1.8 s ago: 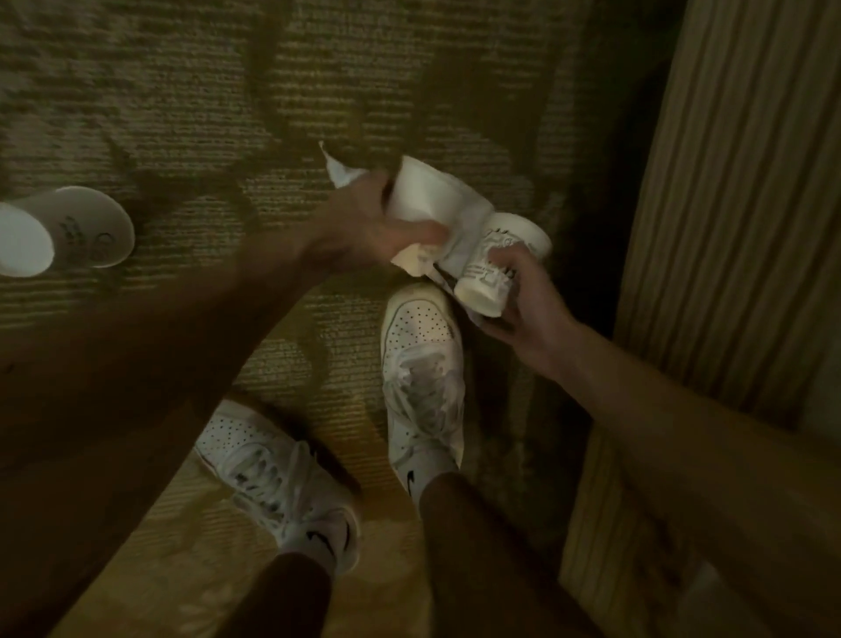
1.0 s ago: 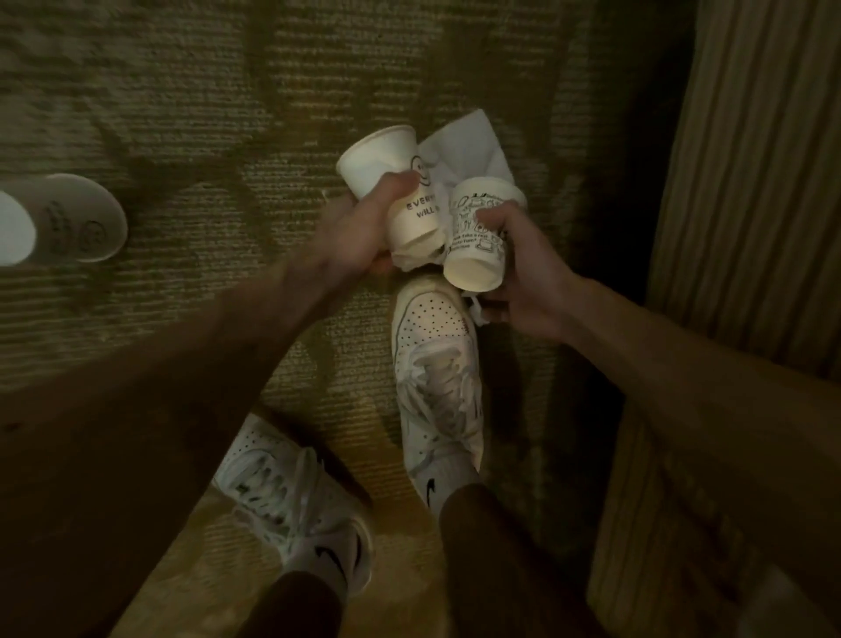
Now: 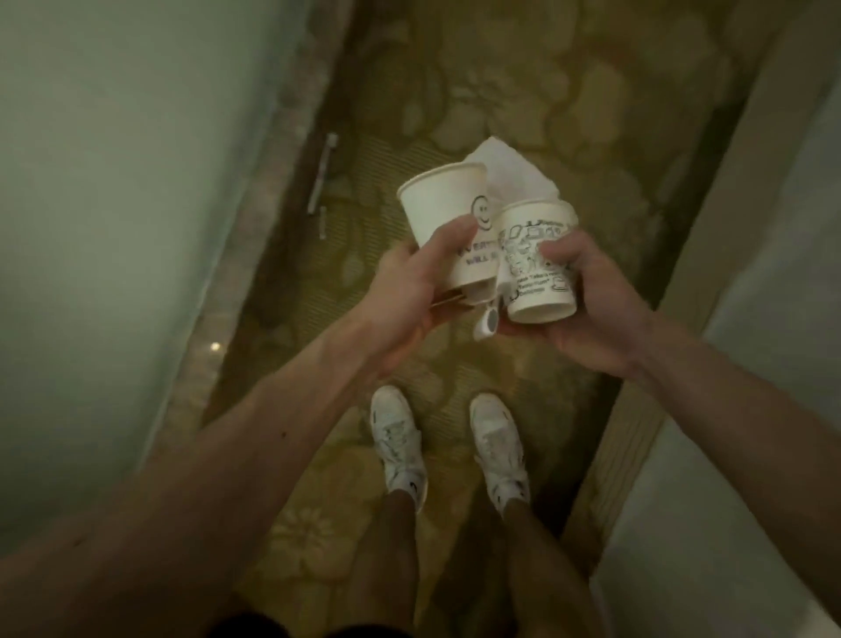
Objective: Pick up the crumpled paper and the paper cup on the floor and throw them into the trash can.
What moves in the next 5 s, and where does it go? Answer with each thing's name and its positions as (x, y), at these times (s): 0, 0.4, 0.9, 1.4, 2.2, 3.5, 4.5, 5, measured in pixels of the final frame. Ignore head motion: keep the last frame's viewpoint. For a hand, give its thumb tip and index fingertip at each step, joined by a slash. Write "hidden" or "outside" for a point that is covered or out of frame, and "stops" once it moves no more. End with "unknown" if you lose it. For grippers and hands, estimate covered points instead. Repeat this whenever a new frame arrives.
smiley-face paper cup: (453, 224) outside outside outside outside hidden hidden hidden
doodle-printed paper cup: (537, 259) (217, 353) outside outside outside hidden hidden hidden
white tissue sheet: (510, 175) (47, 193) outside outside outside hidden hidden hidden
smiley-face paper cup: (394, 298) (394, 298) (394, 298) (394, 298) (394, 298) (394, 298) (404, 297) (480, 249)
left hand: (474, 227)/(479, 240) outside/(78, 369) outside outside outside (373, 538)/(366, 549) (393, 276)/(397, 285) (477, 236)/(468, 251)
right hand: (534, 252)/(492, 248) (179, 381)/(163, 358) outside outside outside (444, 547)/(450, 528) (409, 293)/(404, 277) (486, 232)/(483, 237)

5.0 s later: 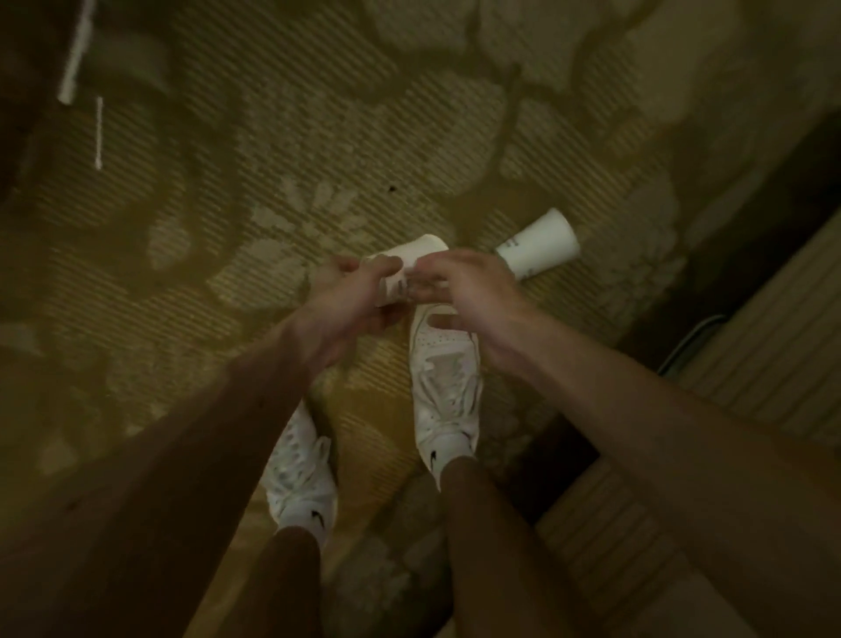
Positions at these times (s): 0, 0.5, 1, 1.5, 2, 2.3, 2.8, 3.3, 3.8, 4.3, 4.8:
smiley-face paper cup: (410, 263) (456, 211) (253, 128) (115, 128) (122, 155) (128, 135) (147, 91) outside hidden hidden outside
smiley-face paper cup: (539, 245) (532, 233) (336, 111) (170, 63) (155, 89) (170, 61) (203, 23) outside hidden hidden outside
white toothbrush: (78, 50) (78, 50) (78, 50) (78, 50) (78, 50) (63, 8) (92, 20) hidden hidden hidden hidden
cotton swab: (99, 133) (99, 133) (99, 133) (99, 133) (116, 118) (108, 76) (25, 13) outside hidden hidden hidden
left hand: (406, 257)/(387, 267) (443, 212)/(426, 214) (292, 151)/(256, 126) (139, 116)/(142, 123) (116, 129)/(112, 132) (97, 81)/(87, 72) (109, 63)/(83, 31) outside unknown
right hand: (422, 267)/(415, 269) (512, 196)/(539, 225) (311, 77)/(310, 97) (128, 45)/(161, 58) (136, 82)/(152, 87) (144, 46)/(161, 51) (159, 5)/(194, 1) unknown

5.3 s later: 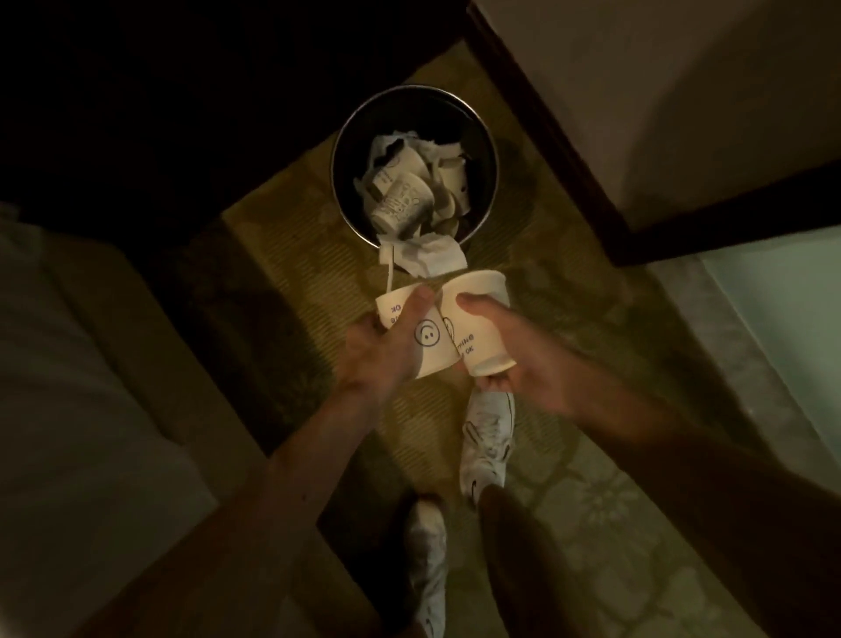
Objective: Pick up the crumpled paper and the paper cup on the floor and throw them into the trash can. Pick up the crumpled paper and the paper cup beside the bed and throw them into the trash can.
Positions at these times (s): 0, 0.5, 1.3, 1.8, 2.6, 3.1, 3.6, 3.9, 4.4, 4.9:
smiley-face paper cup: (418, 330) (373, 247) (384, 179) hidden hidden hidden hidden hidden hidden hidden
smiley-face paper cup: (480, 322) (431, 250) (445, 193) hidden hidden hidden hidden hidden hidden hidden
white toothbrush: (390, 274) (345, 184) (416, 129) hidden hidden hidden hidden hidden hidden hidden
left hand: (429, 287)/(417, 321) (388, 206)/(379, 236) (410, 129)/(410, 131) unknown
right hand: (455, 300)/(448, 319) (411, 226)/(414, 245) (446, 158)/(462, 190) unknown

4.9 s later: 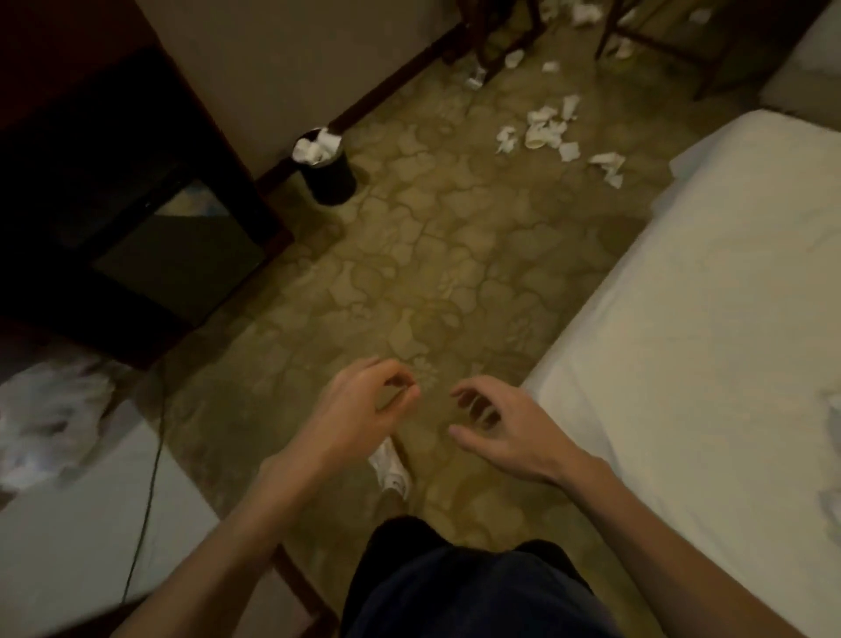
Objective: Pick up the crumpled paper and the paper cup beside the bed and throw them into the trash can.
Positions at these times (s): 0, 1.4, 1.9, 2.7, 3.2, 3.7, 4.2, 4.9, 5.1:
flattened cartoon paper cup: hidden (603, 157) (603, 157) (605, 159) (587, 124) (553, 112) (551, 128) (542, 129) (530, 122)
crushed paper cup: hidden (533, 137) (533, 137) (533, 137) (533, 137) (533, 134) (533, 131) (526, 143) (514, 133)
small tissue scrap: (614, 180) (614, 180) (614, 180) (603, 184) (592, 146) hidden hidden hidden hidden
left hand: (419, 388)/(418, 385) (584, 36)/(581, 42) (605, 89)/(604, 90) (601, 167)/(611, 157) (587, 132)/(586, 131) (556, 119)/(555, 117) (545, 123)/(542, 130) (532, 134)/(532, 135) (520, 122)/(519, 125)
right hand: (445, 429)/(447, 395) (596, 35)/(612, 47) (618, 103)/(625, 115) (601, 176)/(615, 166) (595, 139)/(592, 137) (562, 112)/(552, 114) (548, 126)/(547, 130) (540, 129)/(540, 130) (527, 122)/(527, 121)

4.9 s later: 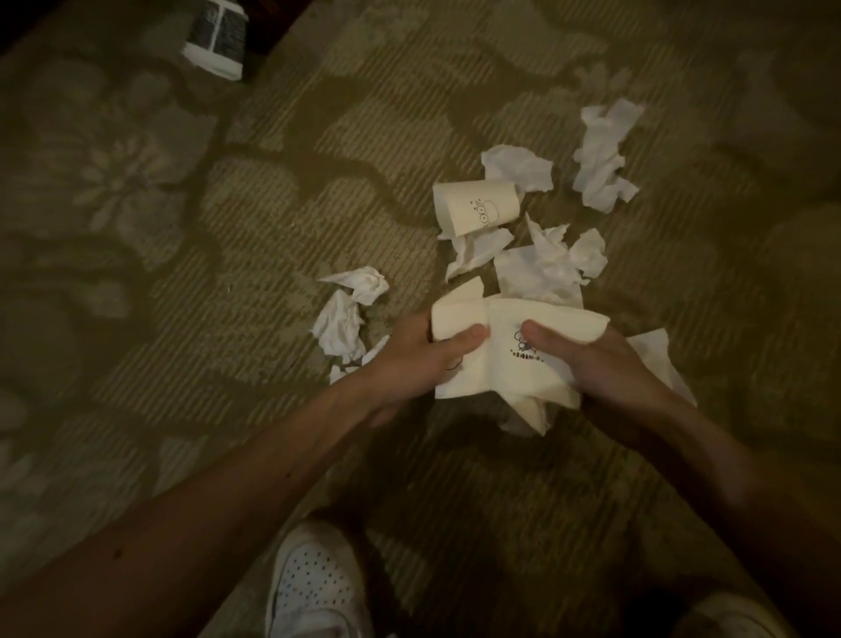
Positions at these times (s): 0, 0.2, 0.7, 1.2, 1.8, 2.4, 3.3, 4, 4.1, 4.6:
flattened cartoon paper cup: (539, 350) (465, 337) hidden hidden hidden outside hidden hidden hidden hidden
crushed paper cup: (460, 342) (392, 331) outside hidden hidden hidden hidden hidden hidden hidden
crumpled tissue wad: (342, 334) (342, 334) (342, 334) (342, 334) (342, 334) (342, 334) (342, 334) (342, 334) (354, 363) (387, 383)
left hand: (480, 332)/(480, 320) (408, 316)/(411, 303) outside unknown
right hand: (521, 328)/(521, 313) (449, 314)/(450, 298) unknown

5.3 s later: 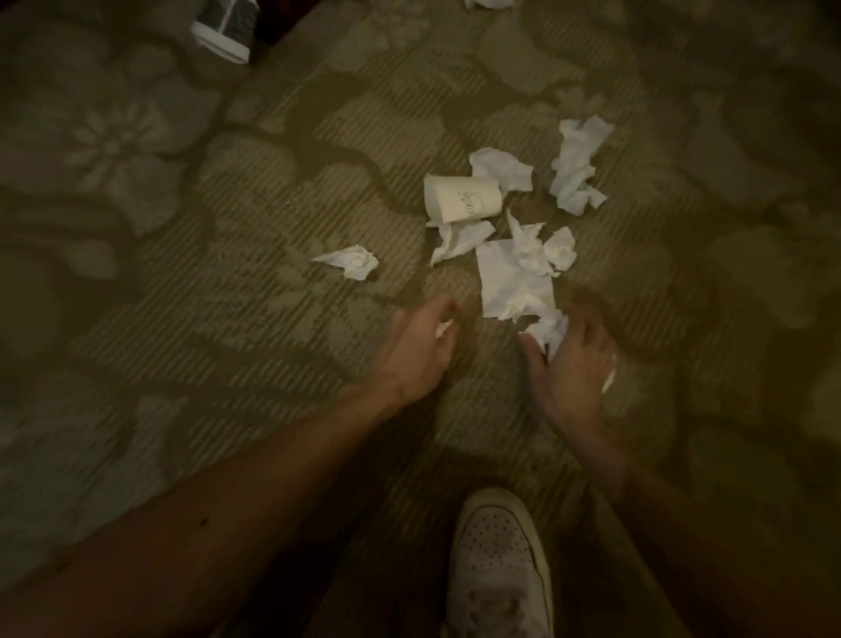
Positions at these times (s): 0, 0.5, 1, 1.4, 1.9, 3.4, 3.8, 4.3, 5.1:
crumpled tissue wad: (443, 329) (395, 292) (400, 295) (404, 298) (381, 348) hidden hidden hidden hidden
small twisted tissue: (350, 260) (350, 260) (363, 263) (399, 285) hidden hidden hidden hidden hidden
white tissue sheet: (576, 347) (504, 322) (487, 296) (496, 292) (471, 441) hidden hidden hidden hidden
wrinkled white tissue: (515, 274) (515, 274) (507, 255) (496, 275) (462, 377) hidden hidden hidden hidden
left hand: (456, 318)/(467, 307) (418, 273)/(412, 286) (369, 262)/(353, 254) (411, 278)/(400, 287) (413, 336)/(434, 340) unknown
right hand: (524, 333)/(568, 312) (523, 292)/(521, 283) (462, 290)/(500, 268) (483, 288)/(508, 264) (440, 357)/(419, 388) unknown

